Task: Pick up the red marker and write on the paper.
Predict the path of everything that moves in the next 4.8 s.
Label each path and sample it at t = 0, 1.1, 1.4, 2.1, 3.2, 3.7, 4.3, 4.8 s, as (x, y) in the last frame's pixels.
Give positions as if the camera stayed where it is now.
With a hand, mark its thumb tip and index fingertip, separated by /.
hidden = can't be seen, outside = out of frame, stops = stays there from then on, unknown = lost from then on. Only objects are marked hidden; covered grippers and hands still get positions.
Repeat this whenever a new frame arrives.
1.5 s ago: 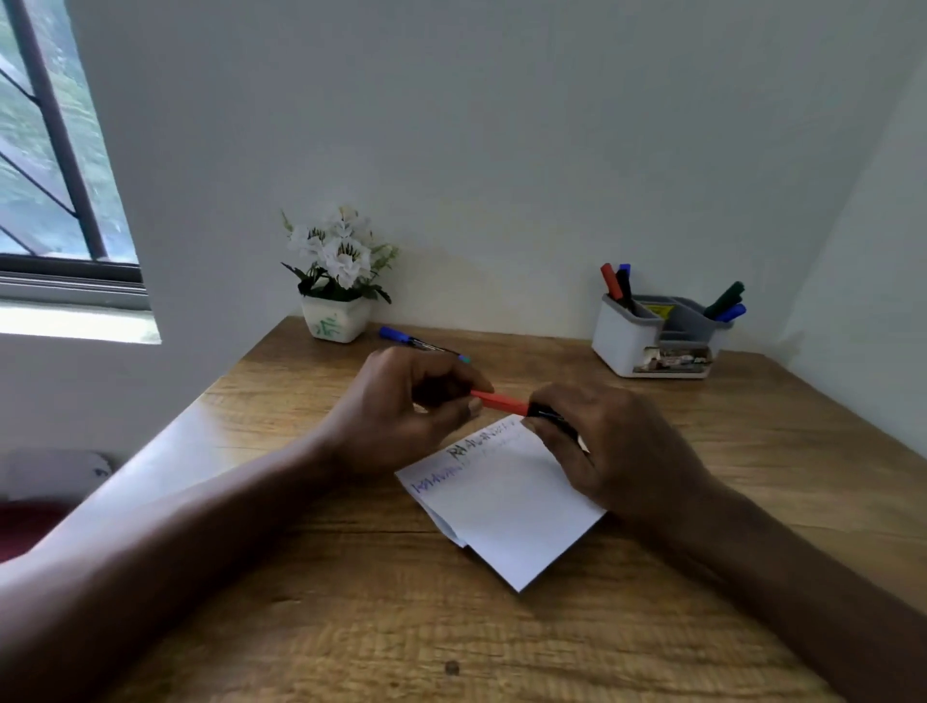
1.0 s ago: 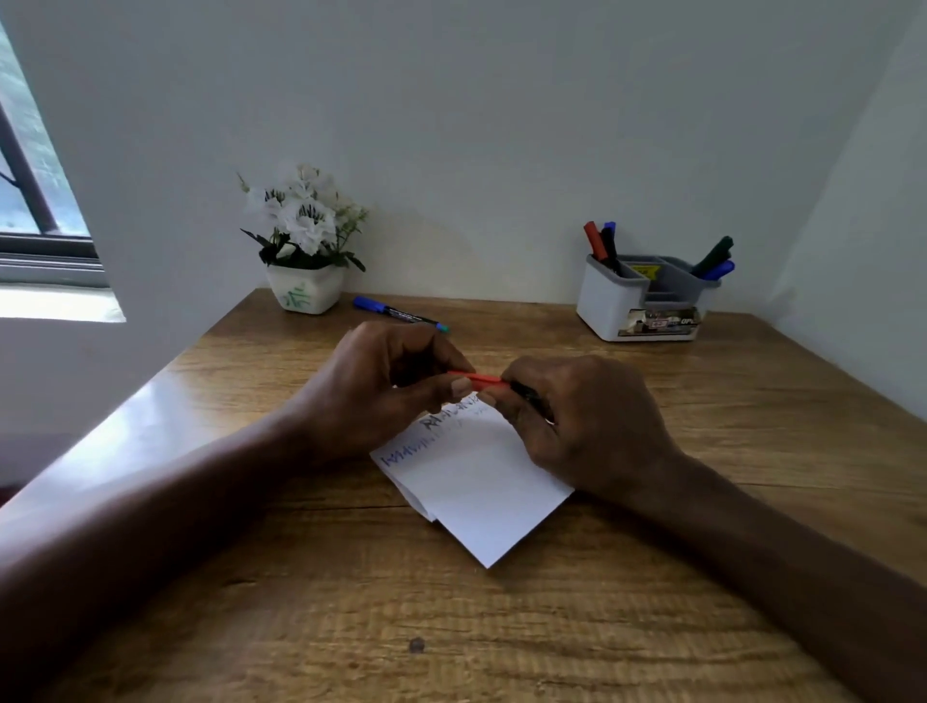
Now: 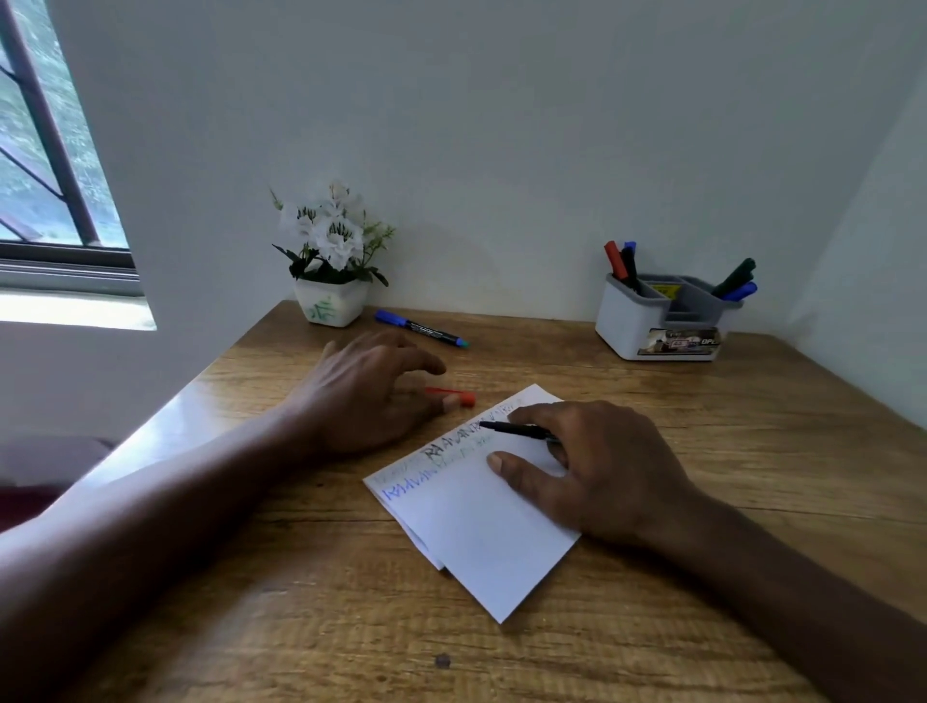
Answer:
red marker with black barrel: (533, 432) (589, 397) (570, 389) (567, 367) (578, 363) (570, 368) (578, 364) (580, 363)
left hand: (459, 397)/(442, 370) (463, 426)/(450, 366) stops
right hand: (487, 454)/(503, 404) (517, 387)/(509, 403) (509, 422)/(510, 418) (509, 389)/(523, 408) (516, 383)/(526, 400) (513, 390)/(523, 405) (521, 386)/(528, 397) (524, 382)/(528, 394)

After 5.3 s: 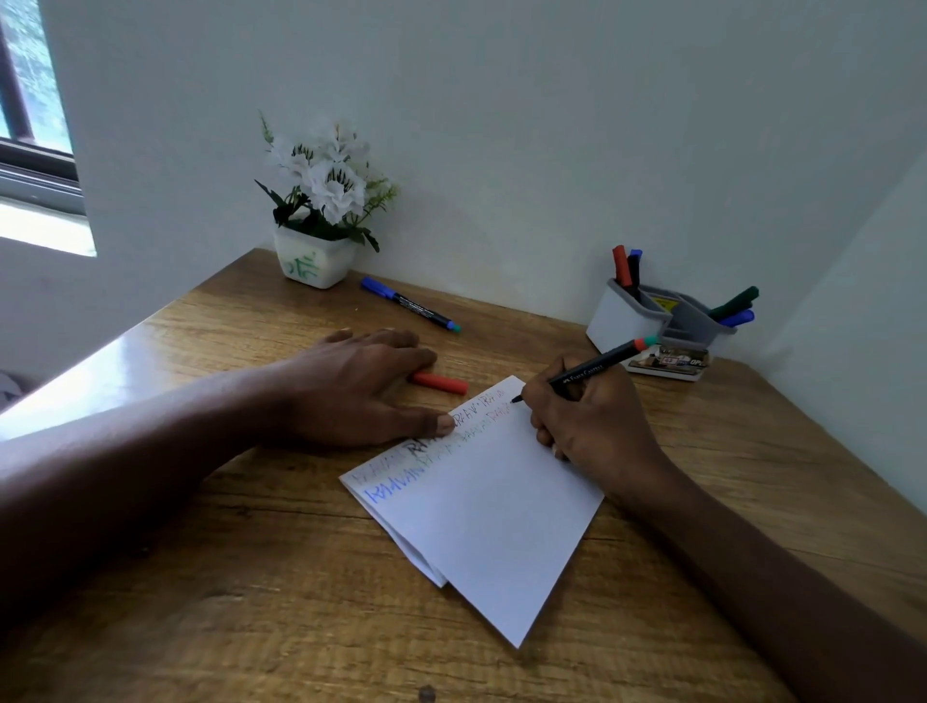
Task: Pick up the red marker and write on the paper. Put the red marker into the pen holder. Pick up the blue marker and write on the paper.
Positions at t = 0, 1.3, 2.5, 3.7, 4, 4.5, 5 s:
red marker with black barrel: (588, 368) (574, 376) (624, 328) (735, 289) (725, 299) stops
red marker cap: (440, 383) (480, 362) (574, 289) (725, 290) (729, 296) stops
blue marker with black barrel: (411, 304) (411, 304) (411, 304) (411, 304) (411, 304) (411, 304) (430, 281)
blue marker cap: (378, 288) (378, 288) (378, 288) (378, 288) (378, 288) (378, 288) (397, 272)
left hand: (453, 419)/(444, 350) (473, 368)/(486, 352) (468, 424)/(485, 394) (468, 417)/(504, 402) (468, 417)/(503, 401) (467, 413)/(504, 392) (462, 411)/(492, 390)
right hand: (525, 380)/(529, 393) (584, 362)/(543, 364) (665, 300)/(594, 301) (724, 294)/(721, 296) (757, 248)/(749, 283) (465, 283)/(458, 284) (448, 290)/(432, 277)

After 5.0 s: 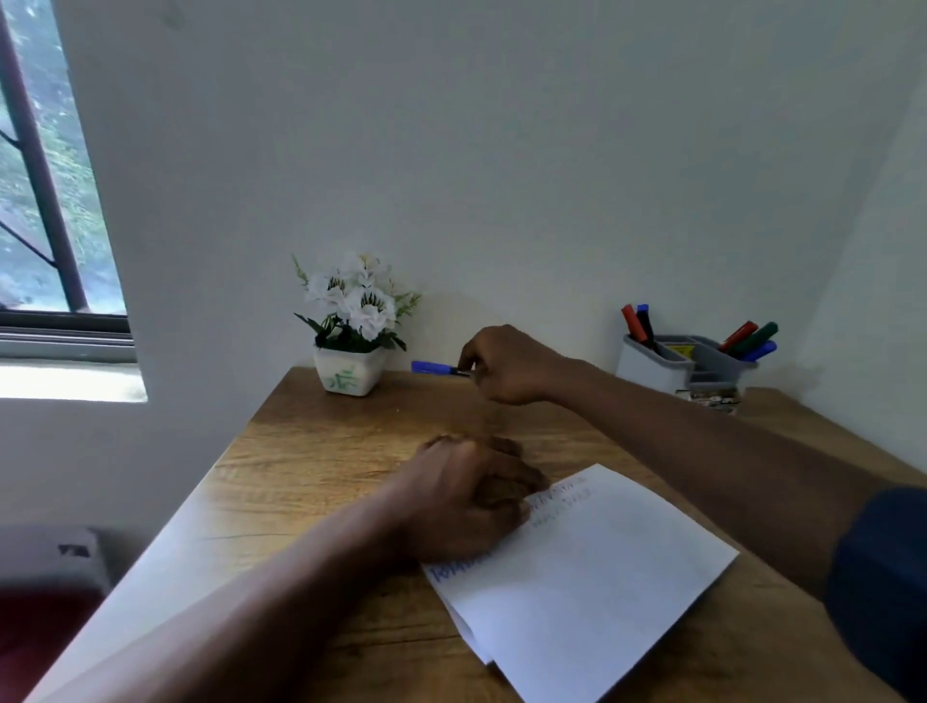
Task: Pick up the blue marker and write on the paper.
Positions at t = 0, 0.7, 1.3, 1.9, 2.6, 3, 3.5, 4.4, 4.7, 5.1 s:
blue marker with black barrel: (462, 371) (590, 462) (613, 475) (604, 489) (670, 447) (637, 456) (633, 432) stops
blue marker cap: (430, 368) (553, 454) (563, 458) (497, 461) (491, 468) stops
folded white paper with writing: (577, 580) (577, 580) (577, 580) (577, 580) (577, 580) (569, 620) stops
left hand: (527, 500)/(549, 472) (528, 448)/(548, 437) (546, 458)/(554, 441) (489, 455)/(490, 431) (517, 493)/(491, 414) (519, 497)/(496, 422) (523, 500)/(497, 432) stops
right hand: (480, 377)/(462, 367) (567, 465)/(557, 461) (579, 461)/(554, 433) (559, 508)/(553, 452) (599, 431)/(590, 447) (573, 457)/(567, 458) (577, 454)/(592, 470) stops

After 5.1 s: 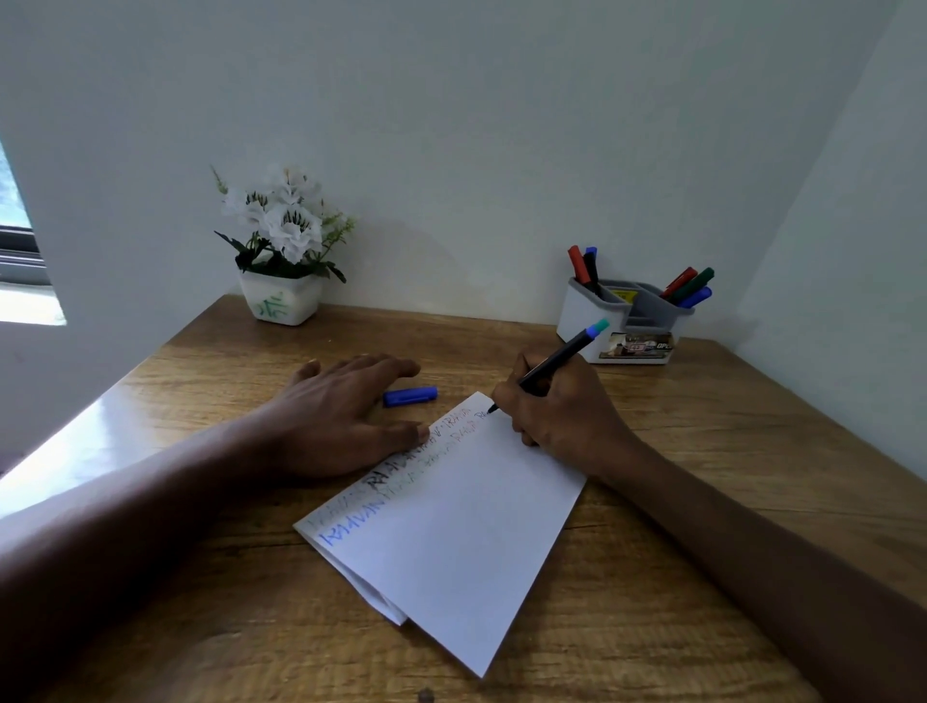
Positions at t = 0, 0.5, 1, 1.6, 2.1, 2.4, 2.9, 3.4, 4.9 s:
blue marker with black barrel: (552, 364) (552, 366) (553, 364) (560, 362) (593, 355) (561, 373) (554, 380) (529, 390) (710, 210)
blue marker cap: (410, 396) (410, 396) (410, 396) (410, 396) (410, 396) (412, 393) (422, 379) (455, 398) (734, 170)
left hand: (429, 425)/(423, 365) (432, 424)/(424, 365) (432, 424)/(422, 363) (429, 424)/(423, 365) (431, 422)/(422, 367) (418, 396)/(427, 369) (420, 389)/(433, 376) (445, 403)/(463, 394) (425, 421)/(472, 405)
right hand: (491, 385)/(509, 400) (495, 382)/(511, 397) (498, 381)/(510, 396) (502, 379)/(517, 394) (531, 359)/(526, 376) (529, 349)/(482, 365) (542, 360)/(479, 372) (495, 391)/(500, 393) (712, 206)/(736, 141)

